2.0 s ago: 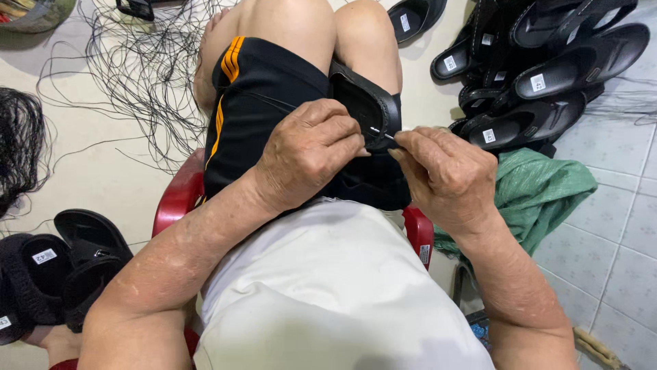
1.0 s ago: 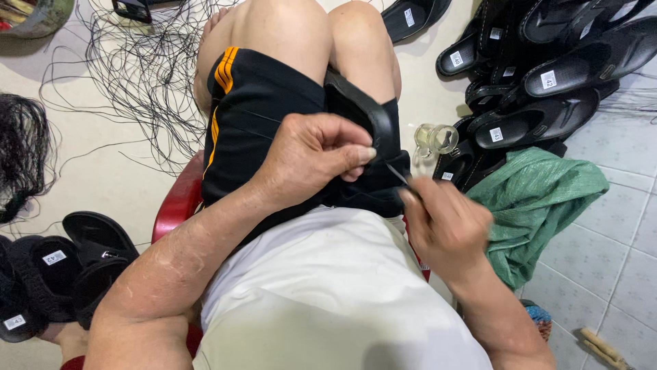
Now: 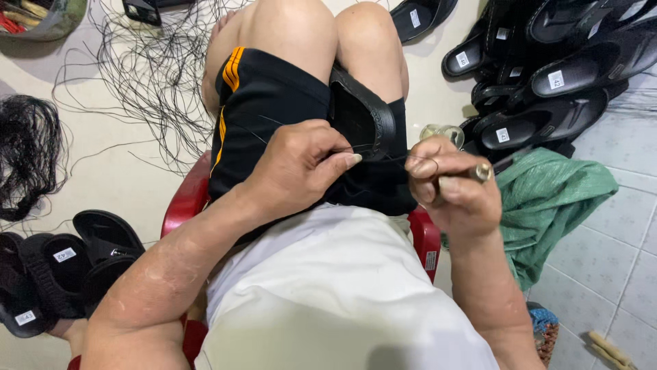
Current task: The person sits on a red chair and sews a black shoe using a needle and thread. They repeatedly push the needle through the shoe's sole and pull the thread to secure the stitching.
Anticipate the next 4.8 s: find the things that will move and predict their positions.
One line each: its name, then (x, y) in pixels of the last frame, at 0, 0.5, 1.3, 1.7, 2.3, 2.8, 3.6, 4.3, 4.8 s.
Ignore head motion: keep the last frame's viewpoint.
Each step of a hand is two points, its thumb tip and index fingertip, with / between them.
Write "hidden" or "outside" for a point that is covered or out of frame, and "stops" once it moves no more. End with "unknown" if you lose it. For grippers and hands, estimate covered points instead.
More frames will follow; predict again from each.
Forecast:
black sandal: (363, 113) (363, 113) (363, 113) (363, 113) (363, 113) (363, 113) (368, 115) (363, 111) (362, 99)
sewing awl with brass-tipped handle: (480, 173) (548, 106) (435, 170) (451, 148) (446, 170) (395, 156) (397, 150) (379, 144) (391, 146)
black sewing thread: (390, 156) (427, 126) (389, 149) (398, 150) (346, 144) (333, 133) (356, 141) (356, 141) (369, 140)
left hand: (354, 153)/(353, 156) (350, 145)/(349, 155) (340, 158)/(353, 173) (353, 88)/(353, 107) (273, 112)/(275, 110) (276, 107)/(246, 55) (376, 161)/(368, 96) (371, 160)/(357, 106) (358, 149)/(366, 150)
right hand: (435, 187)/(416, 172) (498, 94)/(503, 94) (410, 175)/(390, 150) (424, 154)/(420, 175) (436, 190)/(423, 157) (399, 168)/(398, 155) (407, 156)/(403, 152) (387, 148)/(386, 143) (395, 154)/(397, 146)

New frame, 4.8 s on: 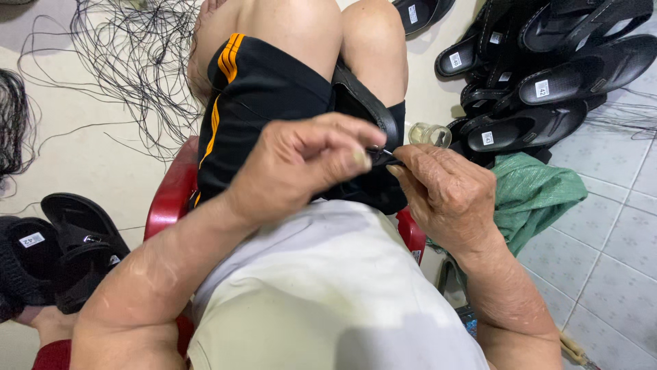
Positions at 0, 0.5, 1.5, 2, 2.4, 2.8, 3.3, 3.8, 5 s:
sewing awl with brass-tipped handle: (392, 154) (392, 152) (463, 203) (421, 166) (570, 113) (535, 147) (453, 143) (450, 163) (407, 138)
black sewing thread: (374, 150) (365, 152) (396, 178) (374, 153) (437, 124) (412, 143) (403, 143) (408, 152) (275, 102)
left hand: (364, 160)/(371, 161) (359, 155)/(367, 147) (366, 133)/(366, 133) (373, 156)/(370, 169) (334, 111)/(321, 138) (306, 91)/(273, 19) (345, 80)/(354, 100) (395, 153)/(387, 154) (380, 144)/(369, 116)
right hand: (396, 162)/(398, 155) (394, 162)/(396, 153) (415, 201)/(410, 192) (376, 165)/(373, 150) (534, 103)/(549, 103) (505, 140)/(510, 134) (431, 145)/(417, 163) (409, 163)/(417, 171) (430, 138)/(412, 141)

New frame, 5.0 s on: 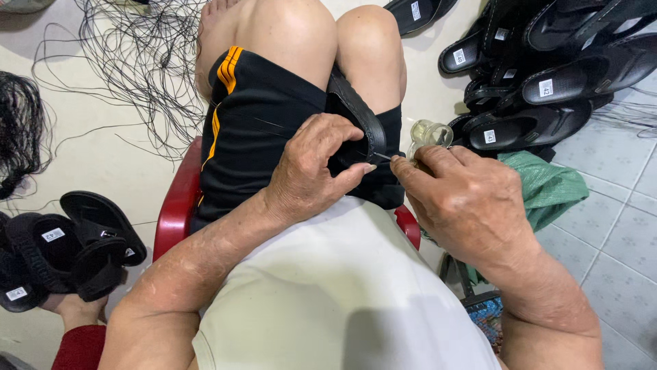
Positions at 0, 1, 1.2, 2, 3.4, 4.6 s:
sewing awl with brass-tipped handle: (392, 158) (380, 157) (379, 157) (427, 205) (553, 106) (453, 153)
black sewing thread: (269, 123) (349, 151) (355, 147) (387, 172) (331, 139) (400, 135)
left hand: (369, 160)/(357, 136) (333, 151)/(347, 154) (343, 136)/(349, 124) (340, 140)/(343, 124) (283, 116)/(264, 152) (330, 141)/(346, 150)
right hand: (413, 159)/(397, 161) (392, 162)/(384, 161) (389, 163)/(382, 163) (394, 198)/(413, 174) (520, 96)/(526, 100) (423, 132)/(421, 127)

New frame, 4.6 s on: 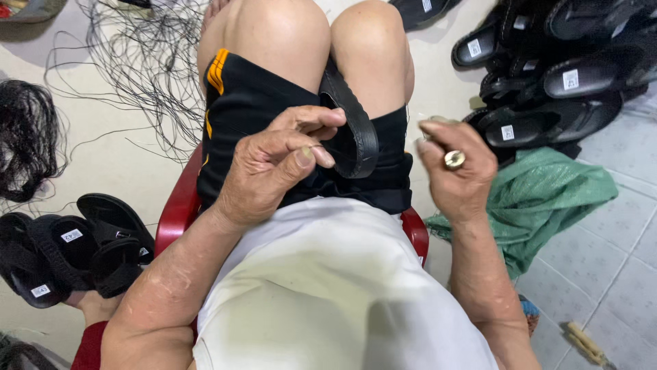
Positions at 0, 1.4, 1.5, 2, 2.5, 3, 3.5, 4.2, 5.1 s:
black sandal: (350, 121) (341, 128) (337, 128) (337, 158) (332, 161) (332, 163) (339, 157) (334, 165) (329, 185)
sewing awl with brass-tipped handle: (454, 159) (404, 171) (406, 191) (413, 243) (412, 232) (362, 229) (367, 231) (362, 218) (386, 246)
black sewing thread: (395, 142) (383, 144) (368, 167) (353, 211) (242, 162) (243, 210) (243, 210) (242, 212) (359, 244)
left hand: (311, 157)/(331, 164) (339, 148)/(339, 171) (344, 171)/(340, 190) (337, 224)/(337, 232) (82, 146)/(93, 143) (338, 243)/(325, 217) (350, 225)/(338, 208) (335, 224)/(328, 214) (347, 215)/(349, 204)
right hand: (421, 137)/(418, 132) (367, 159)/(374, 181) (369, 178)/(375, 197) (376, 223)/(372, 234) (418, 239)/(413, 219) (367, 237)/(365, 235) (380, 235)/(371, 234) (370, 220)/(363, 217) (387, 255)/(388, 245)

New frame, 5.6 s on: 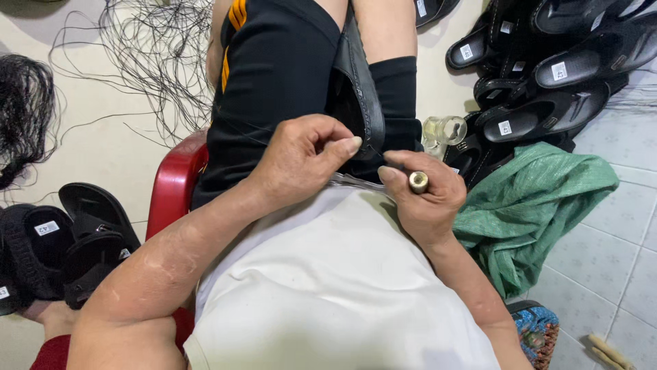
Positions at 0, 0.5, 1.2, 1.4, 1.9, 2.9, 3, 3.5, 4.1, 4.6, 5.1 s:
sewing awl with brass-tipped handle: (418, 181) (448, 201) (479, 119) (554, 88) (492, 161) (446, 162) (434, 157) (390, 146) stops
black sewing thread: (375, 152) (389, 163) (397, 133) (433, 129) (418, 153) (388, 158) (302, 114) (351, 141) (351, 141) (279, 98) (364, 147)
left hand: (355, 138)/(356, 137) (361, 134)/(358, 142) (364, 150)/(362, 157) (335, 112)/(315, 141) (335, 147)/(330, 99) (349, 137)/(350, 141) (243, 74)/(254, 82) (352, 143)/(335, 105) (369, 156)/(362, 123) (363, 146)/(355, 149) (363, 148)/(358, 150)
right hand: (382, 165)/(391, 158) (404, 194)/(404, 195) (416, 115)/(420, 113) (518, 75)/(529, 78) (460, 155)/(456, 158) (419, 163)/(412, 151) (439, 168)/(424, 141) (396, 157)/(395, 146) (407, 137)/(389, 142) (393, 142)/(393, 138) (394, 148)/(392, 142)

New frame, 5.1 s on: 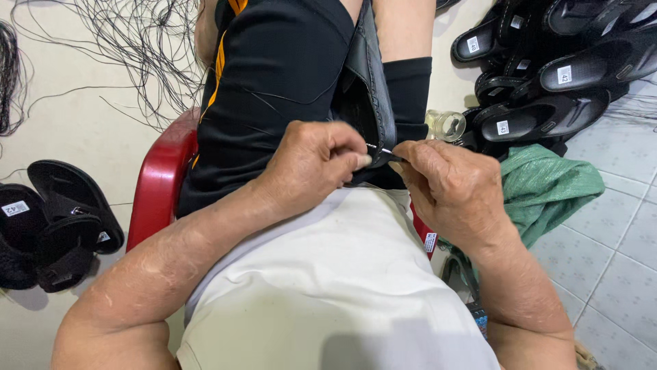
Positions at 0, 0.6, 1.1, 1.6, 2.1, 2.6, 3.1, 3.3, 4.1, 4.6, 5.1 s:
sewing awl with brass-tipped handle: (392, 155) (433, 200) (465, 207) (473, 152) (498, 129) (388, 187) (459, 142) (448, 172) (565, 121) (473, 154) (497, 115)
black sewing thread: (368, 154) (390, 164) (400, 165) (381, 156) (399, 136) (359, 144) (387, 142) (383, 151) (343, 132) (409, 129) (438, 126)
left hand: (367, 156)/(362, 158) (356, 129)/(356, 112) (372, 133)/(374, 146) (365, 153)/(360, 171) (363, 140)/(353, 165) (358, 140)/(352, 154) (364, 160)/(351, 173) (355, 175)/(347, 155) (286, 74)/(260, 121) (369, 155)/(358, 93) (371, 163)/(374, 167)
right hand: (400, 159)/(400, 154) (392, 195)/(417, 169) (419, 211)/(421, 216) (420, 177)/(406, 158) (442, 117)/(442, 123) (360, 156)/(359, 144) (412, 126)/(409, 138) (393, 147)/(398, 147) (537, 106)/(545, 111) (460, 130)/(462, 131) (481, 100)/(482, 110)

